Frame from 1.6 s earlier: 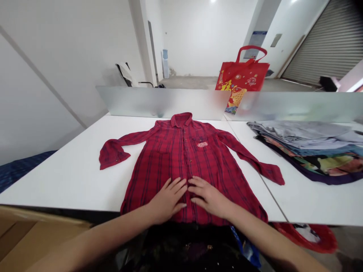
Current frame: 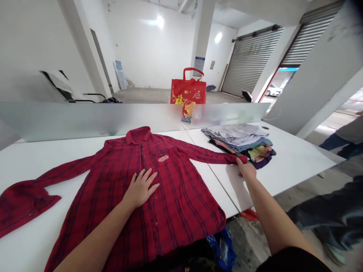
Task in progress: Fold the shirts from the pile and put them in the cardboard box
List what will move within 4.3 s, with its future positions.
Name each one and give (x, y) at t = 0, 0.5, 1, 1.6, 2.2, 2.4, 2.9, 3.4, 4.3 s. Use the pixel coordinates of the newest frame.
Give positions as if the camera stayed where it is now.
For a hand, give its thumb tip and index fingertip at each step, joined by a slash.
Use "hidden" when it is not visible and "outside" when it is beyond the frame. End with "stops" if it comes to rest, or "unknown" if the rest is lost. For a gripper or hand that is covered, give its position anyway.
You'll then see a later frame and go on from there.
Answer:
red plaid shirt: (149, 189) (151, 187) (153, 185) (151, 179) (146, 181) (148, 181) (147, 182) stops
left hand: (158, 184)/(156, 173) (159, 183)/(157, 171) (159, 181)/(158, 170) (159, 180)/(157, 169) (47, 197)/(43, 194) (24, 193)/(25, 194) unknown

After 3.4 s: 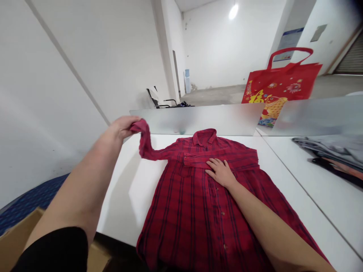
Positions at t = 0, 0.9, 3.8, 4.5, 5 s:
red plaid shirt: (210, 193) (207, 192) (216, 202) (215, 204) (216, 210)
left hand: (141, 119)/(140, 119) (168, 162)/(173, 158) (139, 253)/(132, 248) (144, 270)/(148, 246) outside/(150, 263)
right hand: (207, 169)/(206, 162) (224, 164)/(229, 157) unknown

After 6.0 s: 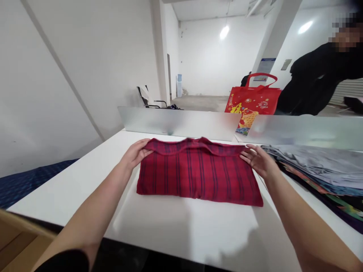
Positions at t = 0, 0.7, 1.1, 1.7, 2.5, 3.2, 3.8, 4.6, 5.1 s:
red plaid shirt: (197, 172) (197, 171) (196, 171) (196, 169) (197, 194) (200, 192) (201, 193) (205, 191) (175, 186)
left hand: (150, 145)/(149, 145) (187, 178)/(188, 168) (177, 192)/(181, 177) (157, 187)/(167, 180) (182, 176)/(180, 165) (187, 174)/(186, 165) (159, 206)/(163, 191) (211, 181)/(207, 173) (150, 167)/(163, 174)
right hand: (255, 148)/(248, 149) (235, 170)/(236, 171) (239, 178)/(239, 173) (252, 197)/(243, 192) (244, 170)/(245, 173) (217, 176)/(220, 168) (264, 213)/(266, 206) (255, 203)/(254, 193) (158, 191)/(160, 176)

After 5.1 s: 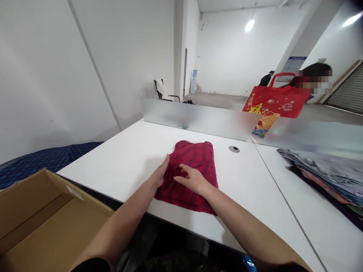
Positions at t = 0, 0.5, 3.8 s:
smartphone: (249, 263) (249, 263) outside
left hand: (172, 154)/(182, 162) (179, 174)/(172, 162) (249, 258)/(251, 264)
right hand: (179, 175)/(180, 163) (301, 249)/(295, 241) outside/(251, 260)

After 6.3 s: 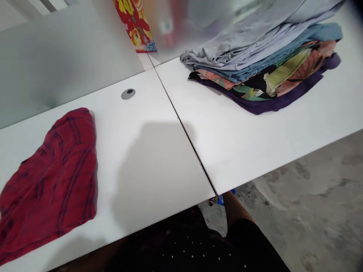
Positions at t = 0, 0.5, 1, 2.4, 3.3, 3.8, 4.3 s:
red plaid shirt: (54, 181) (54, 181) (54, 181) (56, 205) outside outside outside

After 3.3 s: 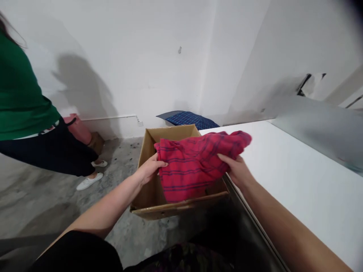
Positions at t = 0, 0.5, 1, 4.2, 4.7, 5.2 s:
red plaid shirt: (196, 162) (180, 161) (172, 160) hidden hidden hidden

